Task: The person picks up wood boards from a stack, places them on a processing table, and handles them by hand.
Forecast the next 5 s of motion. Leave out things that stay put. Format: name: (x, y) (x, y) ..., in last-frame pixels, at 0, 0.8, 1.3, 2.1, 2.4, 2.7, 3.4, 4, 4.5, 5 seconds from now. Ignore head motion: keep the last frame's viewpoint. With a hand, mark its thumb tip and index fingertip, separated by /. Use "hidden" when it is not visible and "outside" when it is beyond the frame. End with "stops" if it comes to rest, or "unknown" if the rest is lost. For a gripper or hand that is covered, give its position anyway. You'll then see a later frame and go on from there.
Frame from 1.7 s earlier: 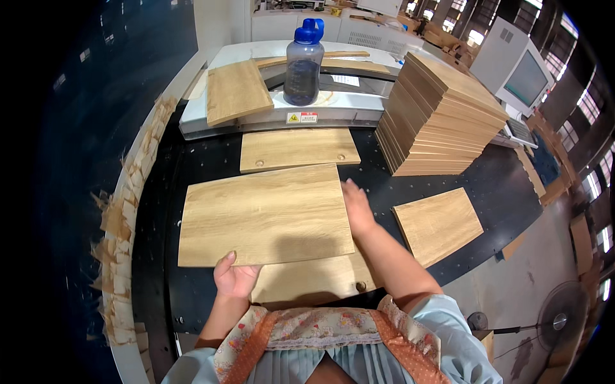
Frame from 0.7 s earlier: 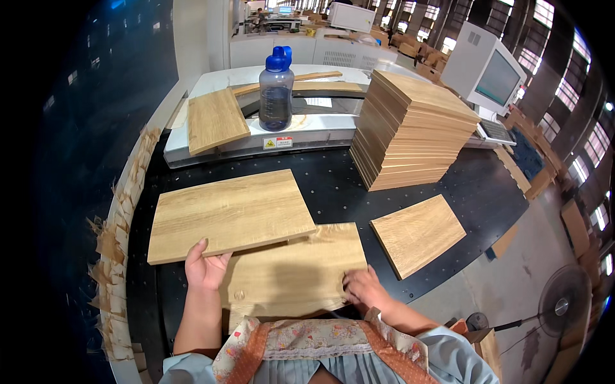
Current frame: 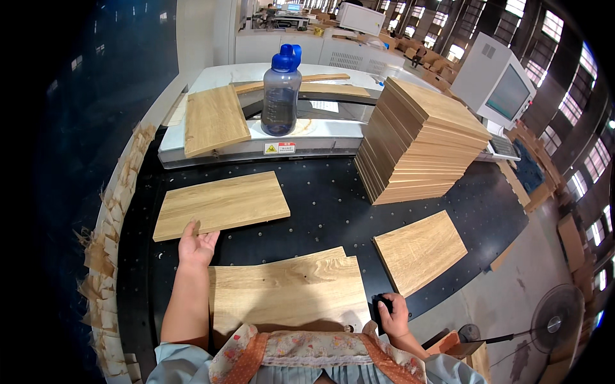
light oak board: (223, 204) (214, 206) (192, 188) (196, 186) (192, 187) (192, 187) hidden hidden hidden hidden
light oak board: (421, 252) (421, 252) (421, 252) (421, 252) (421, 252) (421, 252) (423, 249) (431, 247) (443, 256) (438, 264)
left hand: (195, 220)/(203, 218) (254, 230)/(254, 207) (236, 209)/(224, 188) (222, 209)/(215, 188) (244, 221)/(237, 196) (298, 279)/(289, 252) (294, 274)/(289, 255) stops
right hand: (381, 304)/(386, 298) (388, 306)/(391, 298) (387, 306)/(390, 299) (379, 309)/(385, 302) (378, 305)/(382, 299) (385, 302)/(391, 297) (396, 290)/(408, 278) (411, 295)/(426, 281) (441, 307)/(452, 298) (438, 312)/(436, 310)

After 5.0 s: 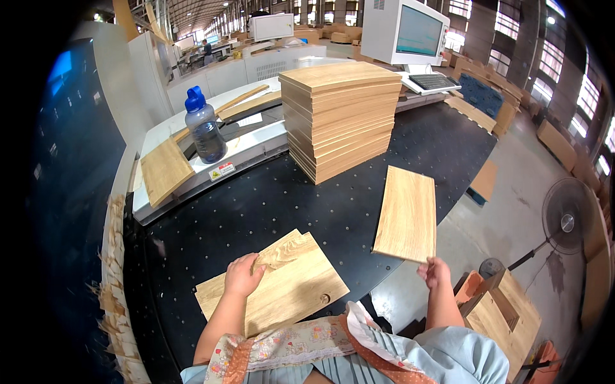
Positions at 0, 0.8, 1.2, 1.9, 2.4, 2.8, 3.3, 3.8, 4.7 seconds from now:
light oak board: (407, 214) (410, 196) (377, 187) (352, 191) (349, 186) (329, 198) (320, 205) (334, 178) (272, 207)
left hand: (264, 267)/(256, 255) (261, 267)/(255, 254) (255, 263)/(245, 240) (219, 245)/(225, 243) (222, 254)/(208, 231) (247, 258)/(263, 250) (247, 259)/(259, 250) (274, 280)/(275, 260) (234, 239)/(235, 224)
right hand: (429, 258)/(426, 258) (419, 252)/(416, 231) (393, 241)/(391, 216) (375, 243)/(369, 218) (373, 246)/(368, 217) (366, 250)/(360, 222) (362, 251)/(353, 223) (364, 263)/(355, 226) (330, 257)/(320, 229)

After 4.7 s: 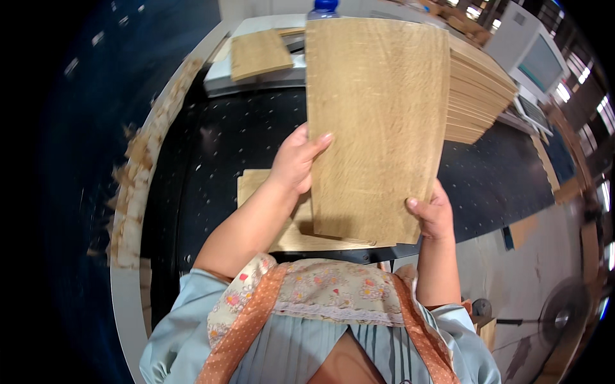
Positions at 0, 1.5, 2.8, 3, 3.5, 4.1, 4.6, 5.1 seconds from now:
light oak board: (377, 127) (341, 126) (323, 113) (322, 116) (319, 152) (295, 167) stops
left hand: (330, 135)/(335, 123) (277, 147)/(289, 123) (308, 164)/(311, 138) (310, 165)/(313, 139) (300, 179)/(314, 168) (279, 192)/(292, 185) (271, 200)/(284, 185) (274, 198)/(284, 184)
right hand: (412, 200)/(410, 171) (399, 199)/(395, 165) (400, 198)/(400, 175) (403, 198)/(401, 176) (407, 186)/(399, 170) (391, 183)/(385, 176) (384, 170)/(379, 158) (374, 181)/(365, 179)

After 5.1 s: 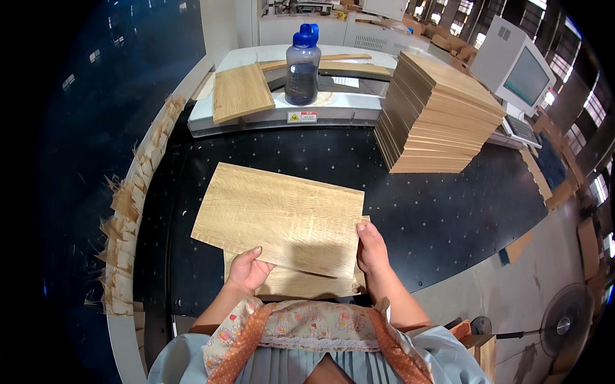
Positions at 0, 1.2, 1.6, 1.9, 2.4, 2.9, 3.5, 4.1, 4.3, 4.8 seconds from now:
light oak board: hidden (297, 146) (297, 146) (300, 146) (304, 163) (310, 256) stops
light oak board: (282, 218) (280, 218) (277, 216) (275, 217) (273, 212) (258, 176) (258, 162) (247, 162) (228, 157) (215, 155)
left hand: (259, 249)/(268, 232) (257, 249)/(266, 231) (252, 247)/(262, 232) (244, 248)/(258, 238) (243, 242)/(255, 231) (234, 193)/(240, 185) (261, 168)/(264, 167) (270, 187)/(273, 166) (245, 177)/(248, 160) (259, 171)/(245, 153)
right hand: (359, 225)/(350, 223) (360, 221)/(351, 228) (361, 199)/(358, 195) (342, 166)/(342, 156) (351, 198)/(352, 193) (371, 295)/(371, 290) (411, 261)/(412, 259) (415, 265)/(416, 262) (421, 265)/(420, 264) (420, 262)/(423, 257)

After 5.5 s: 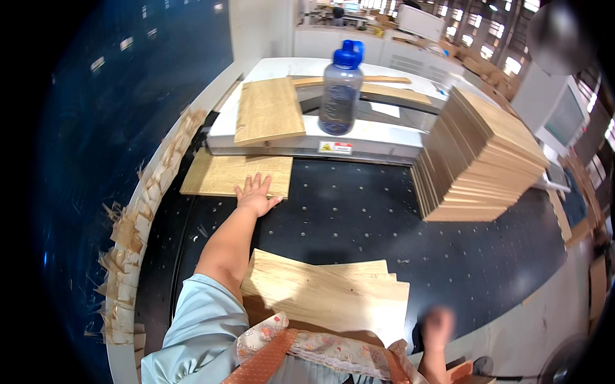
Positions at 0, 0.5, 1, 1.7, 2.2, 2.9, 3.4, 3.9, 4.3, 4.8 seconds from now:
light oak board: (327, 298) (327, 298) (320, 300) (391, 325) (370, 308) (365, 302) (357, 306) (365, 300) (367, 300) (391, 313)
oak board with drilled holes: (390, 277) (390, 277) (381, 317) (367, 365) (388, 300) (378, 297) (357, 298) (367, 286) (371, 283) (406, 306)
oak board with drilled holes: (363, 268) (363, 268) (373, 262) (365, 366) (388, 283) (378, 283) (366, 280) (380, 267) (384, 263) (416, 288)
right hand: (432, 316)/(433, 314) (397, 346)/(413, 314) (382, 327)/(406, 288) (446, 354)/(444, 342) (433, 339)/(452, 303) (421, 335)/(433, 310) (431, 345)/(445, 302) (420, 337)/(433, 305) (422, 339)/(437, 311) (437, 367)/(461, 338)

